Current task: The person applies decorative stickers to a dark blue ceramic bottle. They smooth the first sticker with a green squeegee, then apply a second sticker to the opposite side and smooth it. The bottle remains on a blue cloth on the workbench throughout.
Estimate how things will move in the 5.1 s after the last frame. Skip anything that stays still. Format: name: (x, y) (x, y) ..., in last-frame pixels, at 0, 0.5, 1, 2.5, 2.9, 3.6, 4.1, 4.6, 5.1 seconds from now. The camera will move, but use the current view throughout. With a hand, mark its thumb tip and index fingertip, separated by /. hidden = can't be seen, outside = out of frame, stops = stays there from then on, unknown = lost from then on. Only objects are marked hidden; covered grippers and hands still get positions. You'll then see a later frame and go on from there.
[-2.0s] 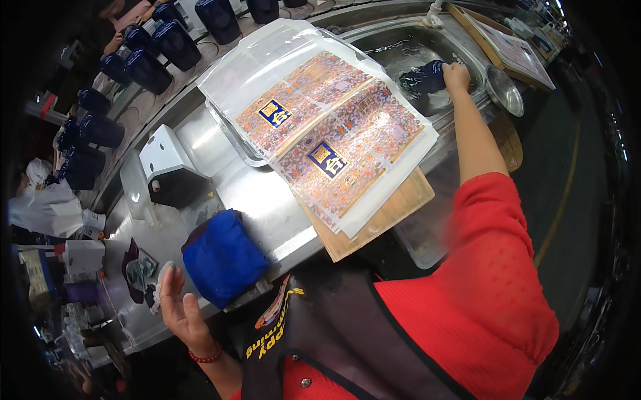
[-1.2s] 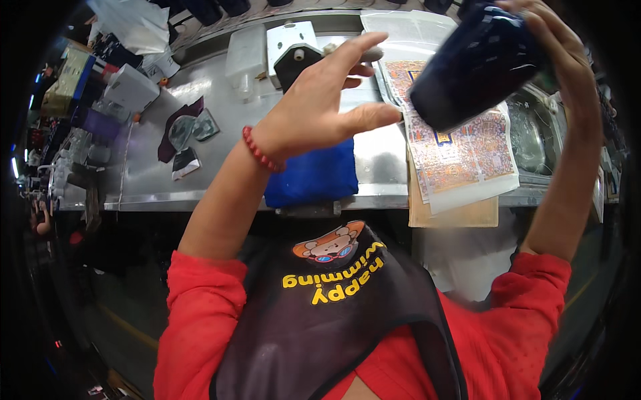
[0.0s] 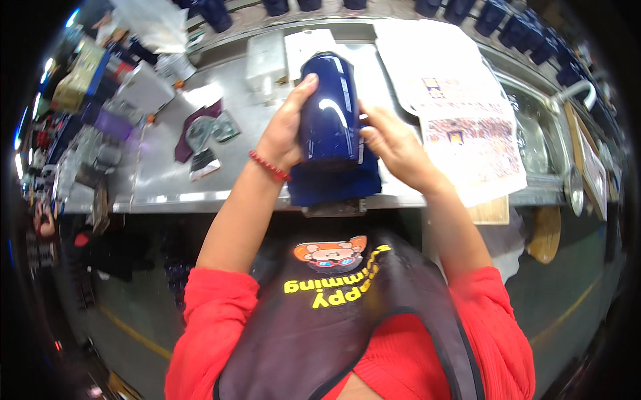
dark blue ceramic bottle: (330, 110) (323, 126) (322, 131) (328, 123) (331, 122) stops
ornate patterned sticker with blue label: (439, 90) (435, 92) (435, 92) (443, 76) (424, 64) (333, 123) stops
left hand: (310, 78)/(334, 82) (301, 99)/(305, 92) (297, 105)/(300, 96) (349, 175)/(319, 103) (434, 67)/(432, 27) (312, 76)/(294, 82) (301, 85)/(292, 93) (292, 80)/(284, 73) (329, 136)/(303, 87)
right hand: (362, 129)/(358, 104) (448, 95)/(433, 85) (437, 78)/(424, 64) (449, 51)/(452, 49) (454, 39)/(460, 36) (351, 75)/(360, 69) (352, 82)/(360, 79) (361, 101)/(354, 66) (346, 127)/(351, 85)

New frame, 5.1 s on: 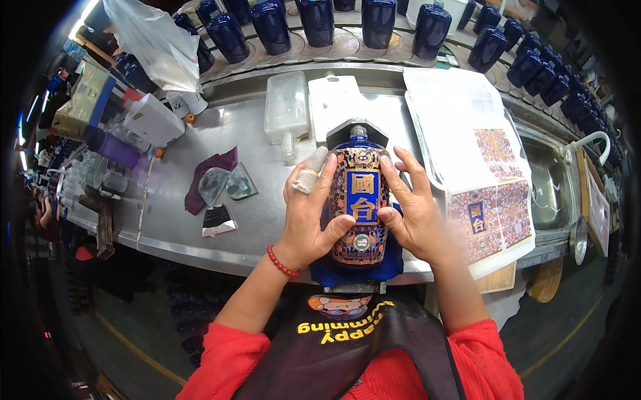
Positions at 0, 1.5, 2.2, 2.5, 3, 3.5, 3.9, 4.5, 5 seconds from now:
green squeegee: hidden hidden hidden hidden hidden (400, 195) (399, 197) (399, 201) (416, 203)
left hand: (357, 224)/(331, 160) (352, 225)/(327, 151) (349, 256)/(343, 162) (347, 257)/(345, 163) (348, 252)/(333, 157) (348, 248)/(328, 154) unknown
right hand: (374, 213)/(382, 163) (372, 222)/(388, 152) (378, 259)/(385, 165) (380, 259)/(384, 165) (381, 257)/(388, 158) (381, 254)/(388, 154) (382, 254)/(389, 152) (382, 260)/(391, 154) (401, 225)/(397, 189)

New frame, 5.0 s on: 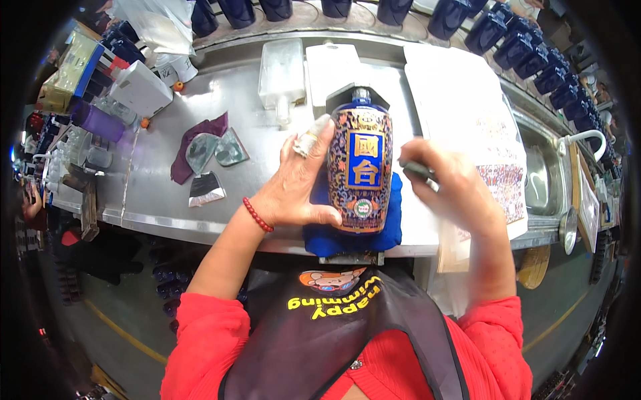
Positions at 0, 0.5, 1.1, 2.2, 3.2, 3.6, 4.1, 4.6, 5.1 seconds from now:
ornate patterned sticker with blue label: (362, 168) (361, 168) (354, 164) (347, 160) (353, 164) (357, 159) (362, 169) (365, 174) (352, 150)
green squeegee: (418, 171) (369, 205) (420, 214) (379, 196) (395, 210) stops
left hand: (342, 227)/(329, 124) (340, 250)/(315, 150) (356, 228)/(351, 171) (351, 223)/(348, 174) (362, 243)/(366, 189) (384, 250)/(383, 164) (386, 195)/(374, 117) (387, 208)/(376, 123) (387, 253)/(380, 177)
right hand: (401, 193)/(400, 156) (367, 212)/(361, 206) (423, 200)/(420, 197) (391, 188)/(388, 178) (399, 195)/(397, 191) stops

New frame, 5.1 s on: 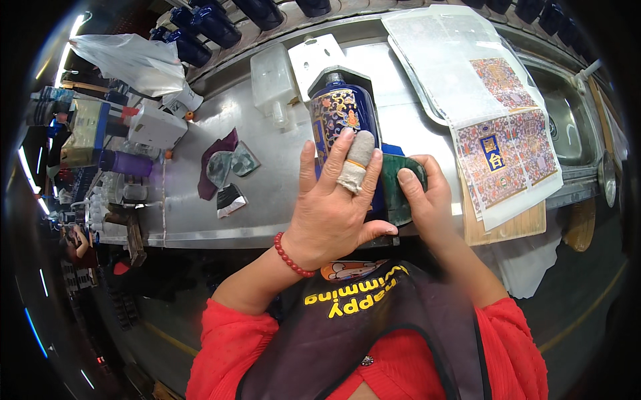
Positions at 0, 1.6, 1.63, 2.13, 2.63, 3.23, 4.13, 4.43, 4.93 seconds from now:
ornate patterned sticker with blue label: (339, 135) (344, 151) (344, 151) (348, 153) (351, 151) (354, 145) (352, 149) (353, 147) (357, 147)
green squeegee: (402, 186) (365, 150) (370, 148) (373, 107) (370, 66) (353, 216) (382, 230) (386, 204) (381, 235)
left hand: (397, 232)/(374, 155) (363, 212)/(315, 162) (363, 212)/(310, 161) (364, 210)/(317, 157) (369, 214)/(324, 154) (370, 214)/(318, 152) (355, 219)/(317, 144) (344, 204)/(317, 141) (363, 214)/(317, 149)
right hand: (401, 171)/(401, 166) (380, 136)/(381, 123) (368, 137)/(369, 123) (372, 94)/(369, 85) (368, 75)/(369, 61) (363, 209)/(348, 199) (400, 235)/(385, 230) (405, 212)/(390, 200) (388, 239)/(378, 226)

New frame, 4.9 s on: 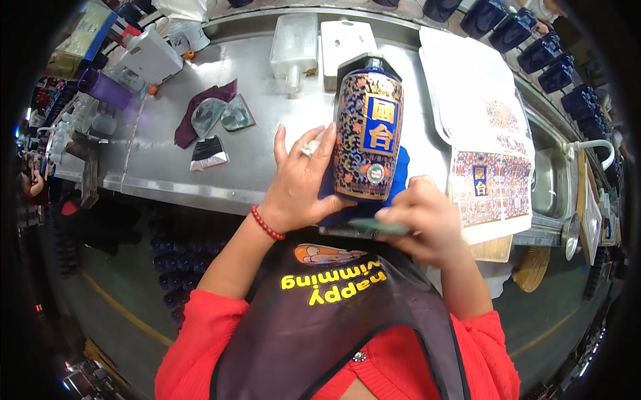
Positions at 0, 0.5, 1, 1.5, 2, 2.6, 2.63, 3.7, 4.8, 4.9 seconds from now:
green squeegee: (379, 226) (422, 153) (407, 131) (420, 98) (420, 84) (423, 114) (424, 115) (378, 105) (382, 138) (398, 139)
left hand: (353, 202)/(332, 124) (376, 177)/(352, 100) (374, 171)/(342, 94) (364, 173)/(336, 92) (360, 134)/(347, 78) (328, 106)/(340, 87) (323, 103)/(341, 88) (359, 205)/(334, 132) (371, 205)/(341, 127) (374, 209)/(338, 125)
right hand: (382, 231)/(382, 216) (427, 145)/(424, 132) (400, 137)/(395, 108) (406, 100)/(397, 76) (417, 78)/(414, 73) (429, 97)/(422, 96) (430, 99)/(422, 95) (385, 93)/(380, 62) (393, 125)/(390, 89) (405, 127)/(404, 90)

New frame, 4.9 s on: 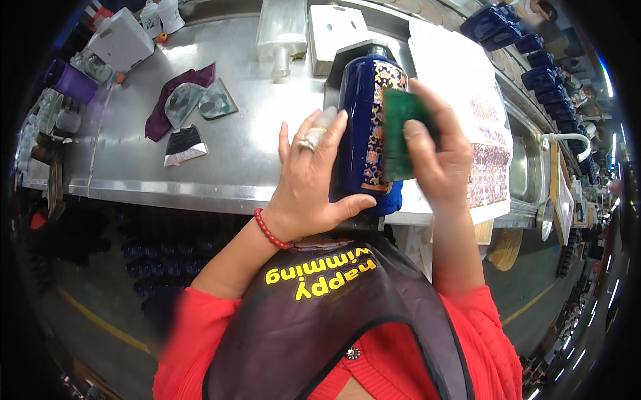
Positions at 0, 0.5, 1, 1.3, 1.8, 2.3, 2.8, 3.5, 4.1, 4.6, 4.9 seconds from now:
green squeegee: (405, 132) (420, 160) (386, 211) (399, 199) (386, 167) (408, 141) (398, 123) (416, 93) (425, 121) (426, 125) (425, 99)
left hand: (376, 201)/(340, 114) (377, 181)/(329, 103) (352, 164)/(330, 108) (338, 176)/(323, 120) (353, 193)/(332, 129) (362, 203)/(334, 130) (360, 201)/(335, 133) (357, 184)/(337, 116) (334, 92)/(375, 62) (342, 91)/(375, 62) (347, 125)/(357, 78)
right hand: (412, 120)/(412, 82) (425, 155)/(433, 129) (392, 217)/(391, 206) (400, 200)/(404, 183) (392, 155)/(396, 127) (416, 127)/(420, 102) (408, 104)/(410, 79) (423, 74)/(422, 55) (431, 107)/(432, 87) (432, 116)/(434, 95) (420, 107)/(431, 93)

